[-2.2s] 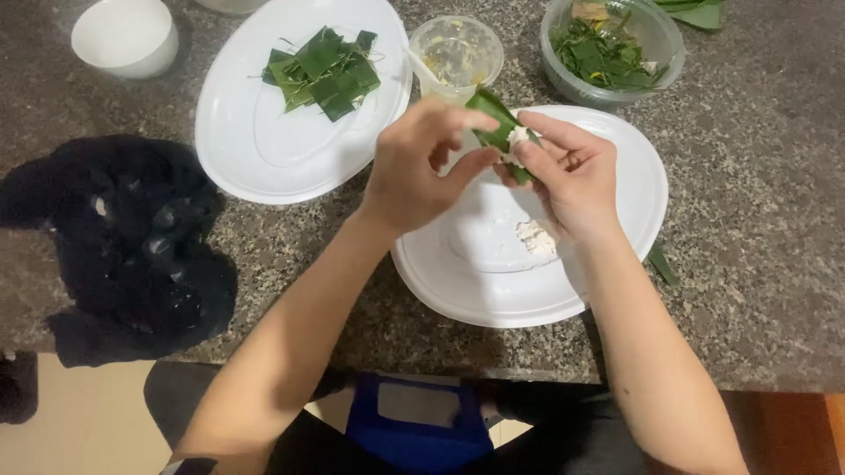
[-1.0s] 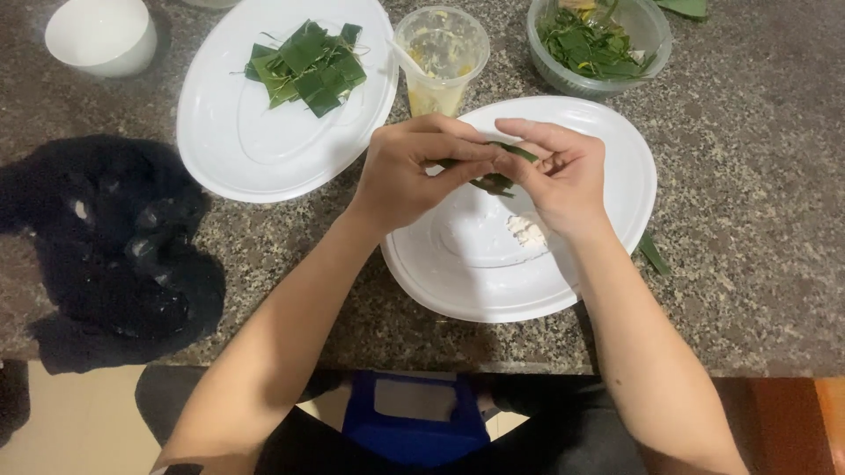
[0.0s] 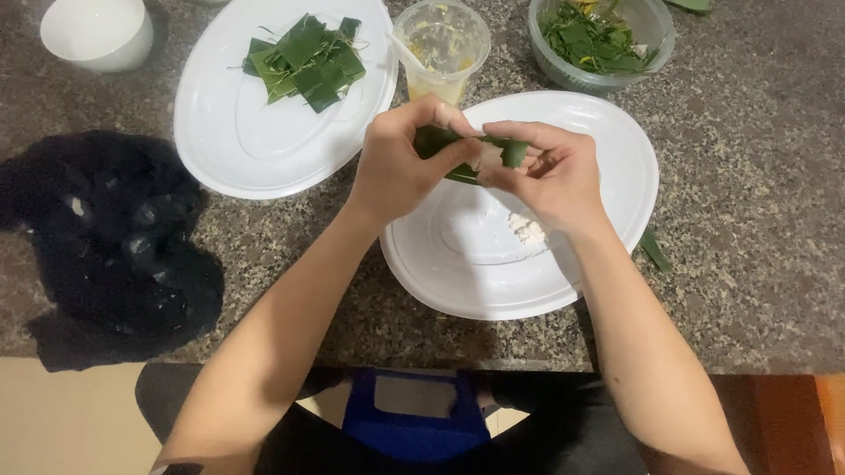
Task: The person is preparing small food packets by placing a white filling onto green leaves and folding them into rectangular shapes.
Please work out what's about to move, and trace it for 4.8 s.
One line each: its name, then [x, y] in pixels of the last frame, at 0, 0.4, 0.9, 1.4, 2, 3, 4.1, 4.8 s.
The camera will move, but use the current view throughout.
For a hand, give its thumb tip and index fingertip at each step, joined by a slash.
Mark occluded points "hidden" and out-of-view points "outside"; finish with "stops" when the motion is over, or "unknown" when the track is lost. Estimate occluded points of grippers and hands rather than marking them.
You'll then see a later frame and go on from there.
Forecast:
left hand: [488, 145]/[468, 138] [490, 149]/[476, 138] [490, 160]/[491, 136] [483, 151]/[483, 130] [482, 152]/[491, 139] [484, 149]/[455, 146] [481, 155]/[483, 140] [483, 156]/[487, 136]
right hand: [486, 173]/[496, 130] [483, 165]/[494, 126] [495, 151]/[499, 117] [491, 158]/[501, 103] [491, 162]/[506, 107] [486, 164]/[497, 113] [473, 167]/[485, 151] [495, 151]/[497, 146]

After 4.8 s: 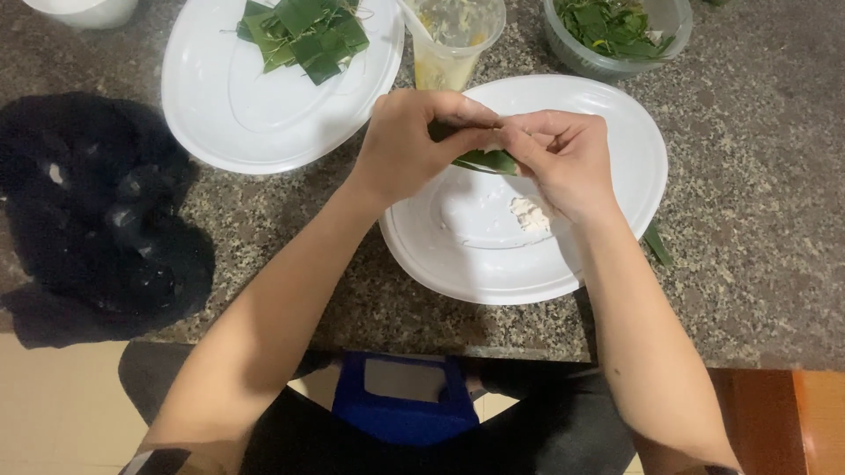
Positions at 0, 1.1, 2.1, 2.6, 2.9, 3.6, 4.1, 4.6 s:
left hand: [496, 136]/[501, 114] [495, 136]/[503, 121] [489, 137]/[501, 122] [483, 121]/[493, 108] [493, 140]/[498, 117] [490, 139]/[494, 119] [483, 148]/[490, 127] [488, 140]/[495, 127]
right hand: [505, 132]/[506, 127] [501, 138]/[505, 126] [497, 133]/[506, 115] [494, 143]/[503, 102] [504, 147]/[512, 112] [507, 141]/[519, 155] [501, 132]/[504, 139] [507, 146]/[506, 148]

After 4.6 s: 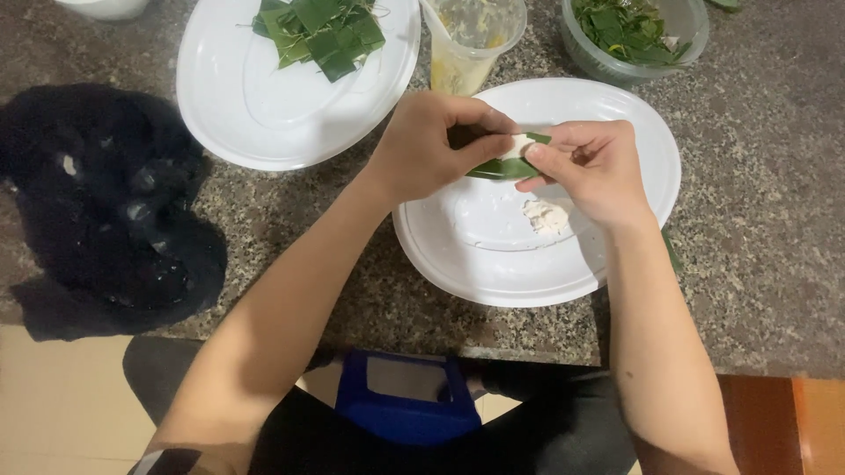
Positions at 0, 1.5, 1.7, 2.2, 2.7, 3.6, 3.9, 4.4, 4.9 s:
left hand: [508, 142]/[515, 129] [506, 144]/[509, 137] [508, 148]/[509, 143] [508, 143]/[507, 124] [511, 137]/[512, 110] [501, 128]/[502, 111] [516, 139]/[512, 123] [504, 118]/[503, 124] [515, 121]/[506, 125]
right hand: [524, 148]/[523, 150] [514, 149]/[507, 139] [511, 153]/[507, 139] [522, 143]/[521, 130] [523, 135]/[521, 122] [526, 138]/[526, 119] [520, 141]/[520, 125] [525, 129]/[519, 118] [519, 128]/[517, 117]

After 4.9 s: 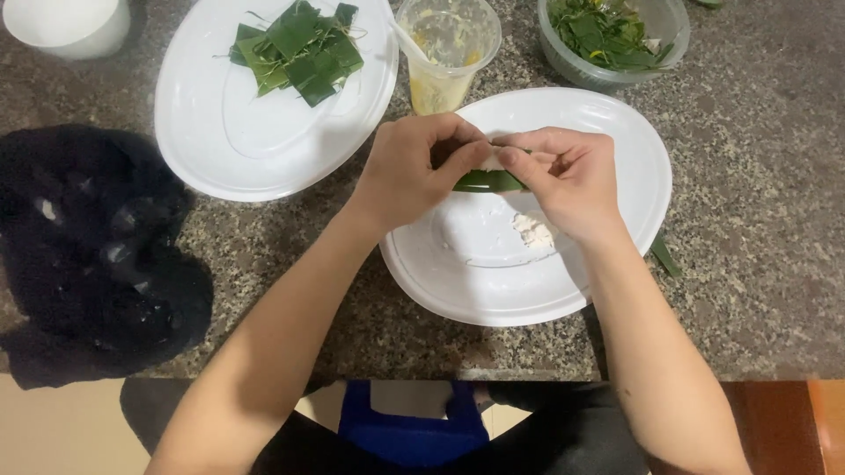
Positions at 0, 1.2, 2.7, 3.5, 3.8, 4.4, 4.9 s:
left hand: [491, 143]/[484, 146] [483, 158]/[485, 153] [485, 162]/[492, 148] [473, 145]/[479, 130] [478, 148]/[487, 140] [487, 158]/[493, 145] [498, 169]/[494, 144]
right hand: [498, 148]/[497, 136] [491, 153]/[492, 139] [493, 162]/[501, 145] [508, 151]/[509, 136] [507, 160]/[513, 138] [500, 160]/[508, 138] [508, 160]/[515, 133]

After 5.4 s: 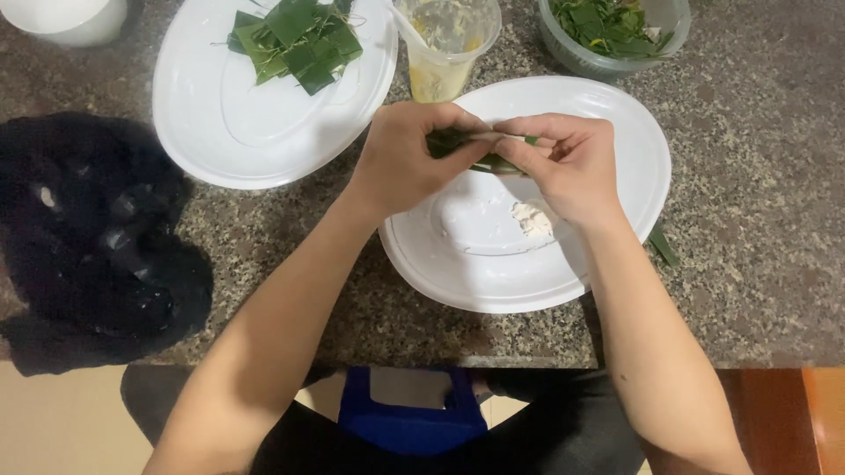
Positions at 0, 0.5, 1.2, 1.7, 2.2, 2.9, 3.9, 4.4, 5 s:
green leaf piece with white filling: [486, 150] [489, 153] [483, 145] [490, 142] [491, 166] [499, 140] [504, 138] [502, 143] [480, 155]
left hand: [494, 146]/[493, 129] [496, 134]/[492, 129] [480, 129]/[483, 115] [485, 141]/[484, 124] [487, 154]/[476, 138] [446, 232]/[455, 230] [430, 214]/[437, 219] [481, 159]/[479, 163] [486, 142]/[473, 73]
right hand: [499, 142]/[501, 126] [501, 141]/[505, 128] [508, 135]/[502, 141] [509, 130]/[504, 128] [495, 147]/[495, 184] [514, 125]/[510, 132] [519, 121]/[513, 130] [509, 126]/[506, 137] [498, 147]/[494, 169]

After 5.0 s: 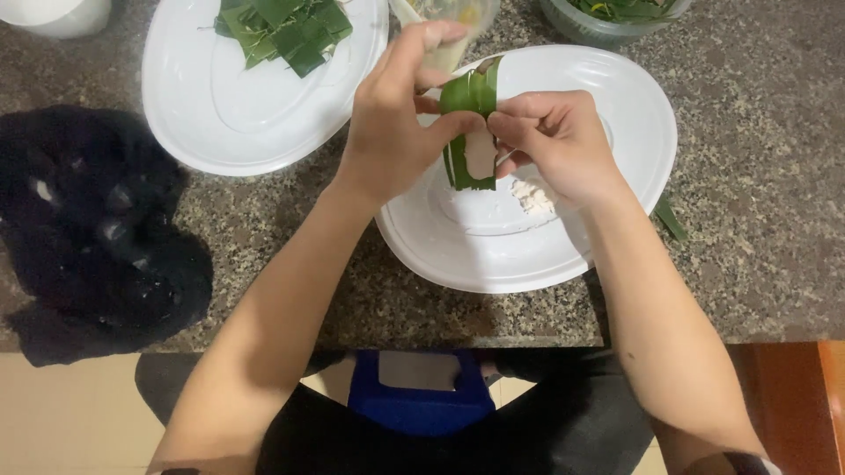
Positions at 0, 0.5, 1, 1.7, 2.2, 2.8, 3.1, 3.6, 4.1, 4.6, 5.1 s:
green leaf piece with white filling: [473, 129] [477, 135] [480, 144] [477, 128] [475, 127] [477, 121] [473, 124] [474, 122] [482, 119] [486, 109] [487, 111]
left hand: [479, 115]/[460, 41] [482, 126]/[475, 74] [475, 113]/[445, 107] [477, 119]/[440, 95] [475, 117]/[429, 100] [485, 117]/[450, 87] [479, 121]/[434, 101] [472, 111]/[451, 78] [477, 99]/[465, 44] [446, 64]/[435, 31] [478, 88]/[469, 62]
right hand: [491, 121]/[488, 144] [495, 121]/[486, 138] [491, 121]/[485, 128] [474, 134]/[514, 164] [475, 136]/[534, 159] [476, 133]/[533, 158] [471, 137]/[528, 160] [471, 133]/[526, 162] [475, 126]/[535, 157] [482, 107]/[517, 153] [479, 114]/[513, 154]

